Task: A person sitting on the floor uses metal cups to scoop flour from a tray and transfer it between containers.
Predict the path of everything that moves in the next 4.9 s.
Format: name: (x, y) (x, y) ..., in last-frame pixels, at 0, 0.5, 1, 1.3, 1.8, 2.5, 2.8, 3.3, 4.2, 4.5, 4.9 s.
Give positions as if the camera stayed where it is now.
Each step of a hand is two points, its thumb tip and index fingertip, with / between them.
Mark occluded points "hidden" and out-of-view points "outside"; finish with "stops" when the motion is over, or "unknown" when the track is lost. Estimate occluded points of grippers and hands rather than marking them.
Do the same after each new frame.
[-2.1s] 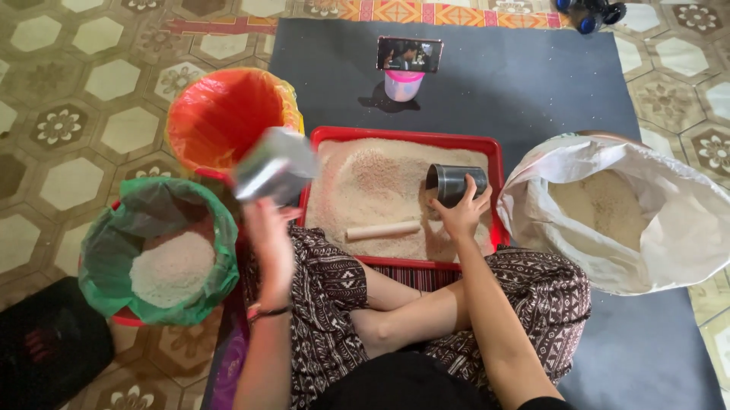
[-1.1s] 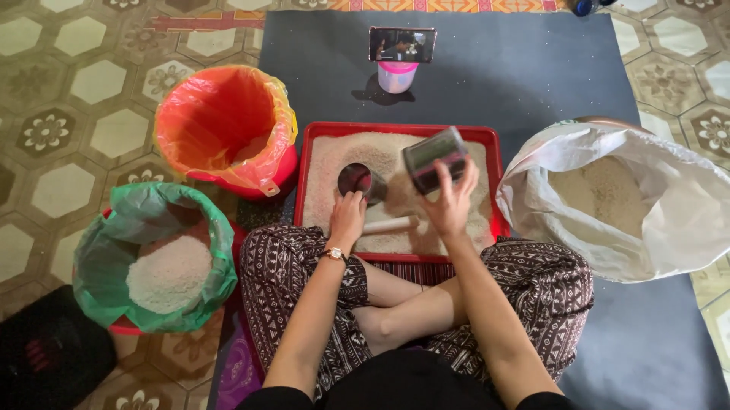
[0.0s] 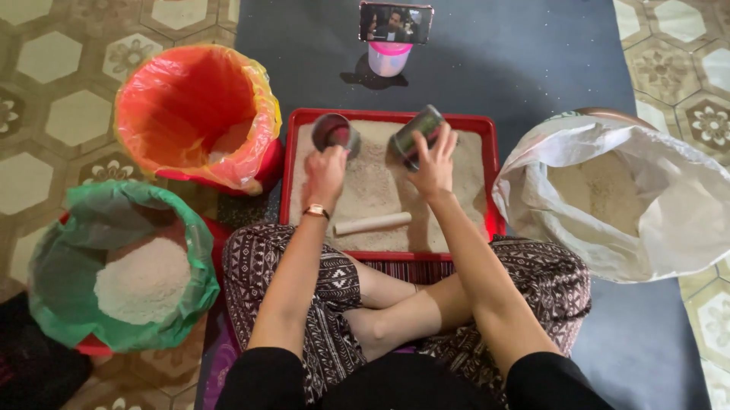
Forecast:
small steel measuring cup: (335, 136) (370, 168) (353, 179) (368, 178) (397, 174) (389, 173) (387, 177) (387, 177) (359, 179) (273, 199) (71, 243)
large dark metal cup: (419, 137) (424, 161) (465, 151) (425, 170) (449, 144) (453, 163) stops
white plastic pipe: (373, 223) (373, 223) (373, 223) (373, 223) (373, 223) (373, 223) (373, 217) (379, 161) (370, 227) stops
left hand: (349, 151)/(340, 160) (363, 169)/(363, 175) (340, 176)/(344, 178) (360, 177)/(357, 175) (398, 200)/(400, 194) (396, 194)/(394, 188) (377, 214)/(367, 203) (369, 175)/(365, 159) (362, 198)/(359, 198) (266, 233)/(269, 233) (77, 286)/(96, 280)
right hand: (410, 173)/(418, 132) (409, 193)/(428, 151) (436, 185)/(467, 149) (409, 197)/(437, 159) (421, 183)/(463, 148) (432, 192)/(456, 156) (428, 189)/(455, 156) (427, 189)/(456, 154) (425, 190)/(455, 155) stops

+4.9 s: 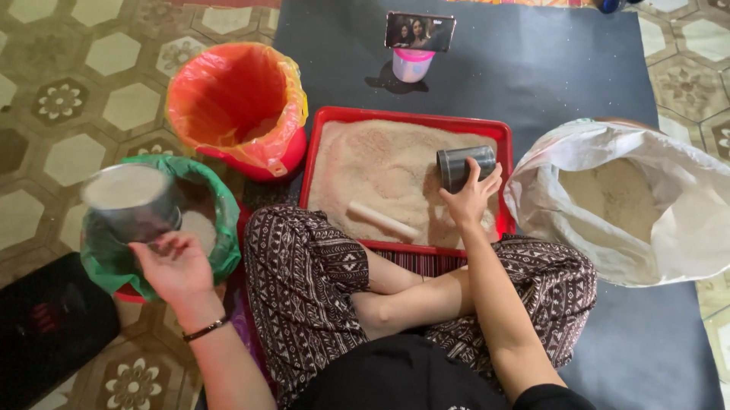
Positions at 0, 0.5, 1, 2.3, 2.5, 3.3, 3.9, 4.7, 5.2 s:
small steel measuring cup: (132, 202) (336, 152) (383, 174) (412, 168) (408, 171) (409, 172) (409, 172) (399, 172) (222, 180)
large dark metal cup: (467, 167) (456, 152) (466, 163) (484, 142) (471, 163) stops
white plastic pipe: (383, 221) (383, 221) (383, 221) (383, 221) (383, 221) (409, 172) (406, 159) (407, 204) (407, 204)
left hand: (132, 240)/(146, 238) (309, 169)/(313, 168) (370, 168)/(366, 167) (412, 190)/(412, 188) (408, 190)/(410, 184) (399, 188)/(395, 174) (402, 176)/(400, 163) (403, 187)/(400, 185) (221, 207)/(224, 213)
right hand: (442, 192)/(469, 160) (439, 187)/(460, 150) (441, 186)/(473, 154) (452, 171)/(491, 143) (449, 188)/(476, 156) stops

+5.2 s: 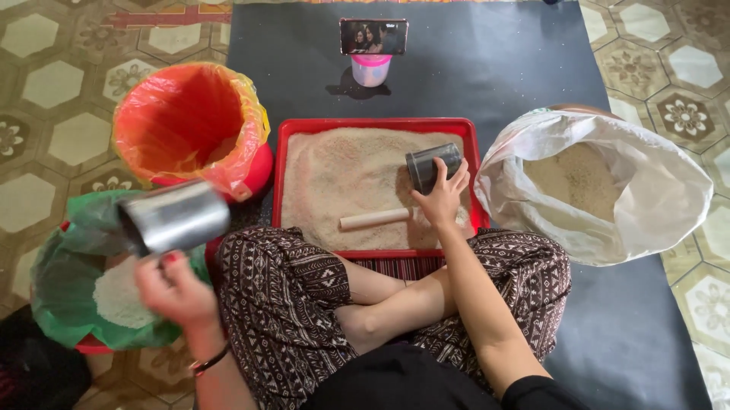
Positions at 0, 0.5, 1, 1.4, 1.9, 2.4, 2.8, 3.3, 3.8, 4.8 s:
small steel measuring cup: (173, 219) (114, 244) (251, 182) (349, 187) (357, 189) (353, 188) (364, 190) (381, 187) (377, 184) (372, 187)
large dark metal cup: (435, 167) (435, 167) (433, 170) (436, 169) (416, 162) (438, 170) (414, 179) (418, 157) (425, 152) (432, 174)
left hand: (176, 247)/(180, 252) (98, 281)/(114, 262) (219, 212)/(236, 213) (342, 195)/(333, 194) (350, 196)/(342, 192) (346, 188)/(346, 189) (351, 196)/(353, 198) (378, 209)/(381, 205) (377, 209)/(378, 202) (378, 232)/(377, 216)
right hand: (414, 193)/(437, 159) (413, 192)/(436, 159) (411, 195)/(436, 161) (413, 194)/(439, 161) (404, 195)/(419, 160) (415, 194)/(440, 164) (398, 194)/(430, 171) (396, 191)/(432, 158) (402, 184)/(434, 152) (409, 199)/(433, 166)

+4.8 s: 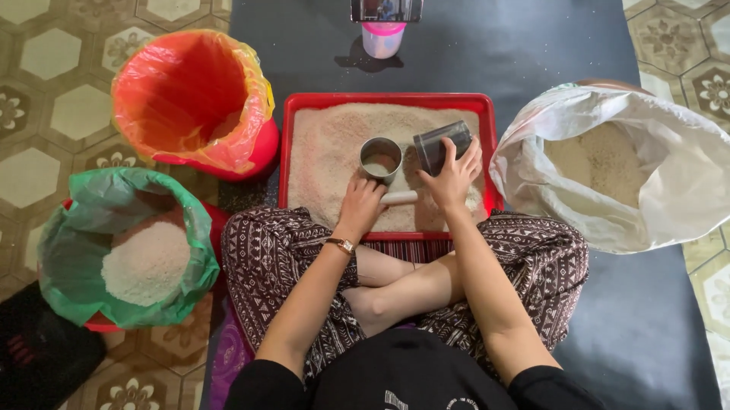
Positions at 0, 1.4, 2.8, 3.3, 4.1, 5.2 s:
small steel measuring cup: (380, 159) (380, 159) (144, 200) (337, 146) (347, 160) (368, 167)
large dark metal cup: (444, 147) (443, 148) (445, 153) (440, 154) (422, 151) (437, 149)
white plastic pipe: (382, 198) (368, 191) (363, 204) stops
left hand: (385, 207)/(384, 191) (362, 194)/(363, 184) (136, 235)/(148, 242) (319, 159)/(322, 153) (340, 162)/(340, 165) (357, 169)/(358, 170)
right hand: (418, 174)/(445, 138) (418, 175)/(445, 139) (420, 177)/(445, 144) (416, 176)/(443, 144) (413, 179)/(424, 144) (413, 174)/(445, 142)

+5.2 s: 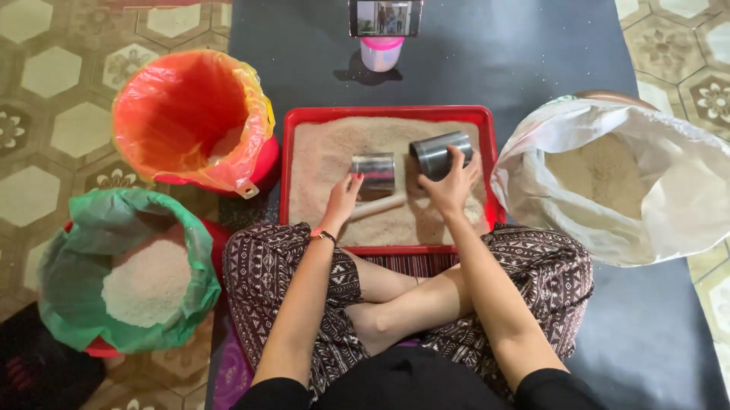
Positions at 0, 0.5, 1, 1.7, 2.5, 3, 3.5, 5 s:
small steel measuring cup: (373, 172) (359, 165) (376, 168) (377, 168) (377, 168) (377, 168) (336, 164) (140, 220)
large dark metal cup: (441, 154) (441, 154) (410, 136) (444, 157) stops
white plastic pipe: (373, 207) (373, 207) (373, 207) (370, 208) (371, 142) (378, 214) stops
left hand: (363, 174)/(363, 176) (363, 183)/(360, 182) (388, 188)/(382, 186) (377, 197)/(367, 191) (371, 154)/(368, 140) (382, 195)/(383, 178) (338, 187)/(335, 189) (126, 259)/(139, 239)
right hand: (418, 178)/(449, 146) (425, 167)/(463, 145) (393, 173)/(420, 142) (422, 183)/(447, 149) stops

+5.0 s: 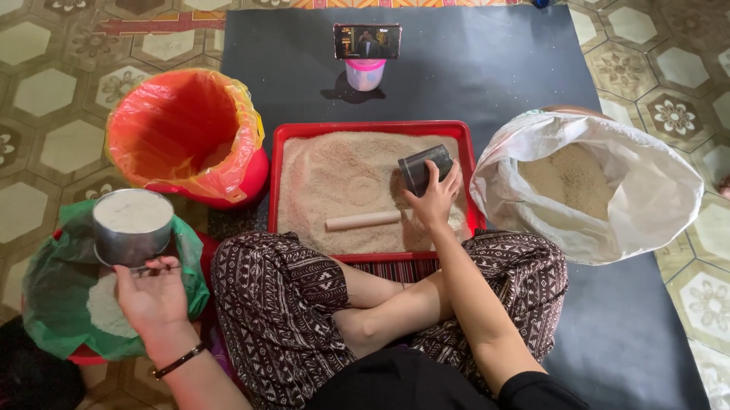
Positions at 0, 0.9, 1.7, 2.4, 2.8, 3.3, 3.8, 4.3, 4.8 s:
small steel measuring cup: (132, 227) (278, 159) (345, 188) (370, 183) (369, 183) (369, 182) (368, 182) (368, 182) (361, 183)
large dark metal cup: (425, 169) (427, 169) (399, 172) (405, 149) (413, 132) (425, 165) stops
white plastic pipe: (363, 220) (363, 220) (363, 220) (363, 220) (363, 220) (363, 220) (380, 206) (369, 170) (373, 218)
left hand: (117, 264)/(130, 245) (251, 180)/(261, 179) (335, 189)/(334, 187) (377, 202)/(371, 203) (372, 200)/(370, 201) (374, 211)/(367, 198) (368, 215)/(370, 201) (359, 180)/(363, 167) (365, 201)/(362, 192)
right hand: (406, 192)/(427, 160) (405, 196)/(432, 161) (383, 198)/(410, 163) (388, 184)/(421, 147) (399, 172)/(423, 130) (418, 199)/(428, 161) (419, 198)/(430, 161) stops

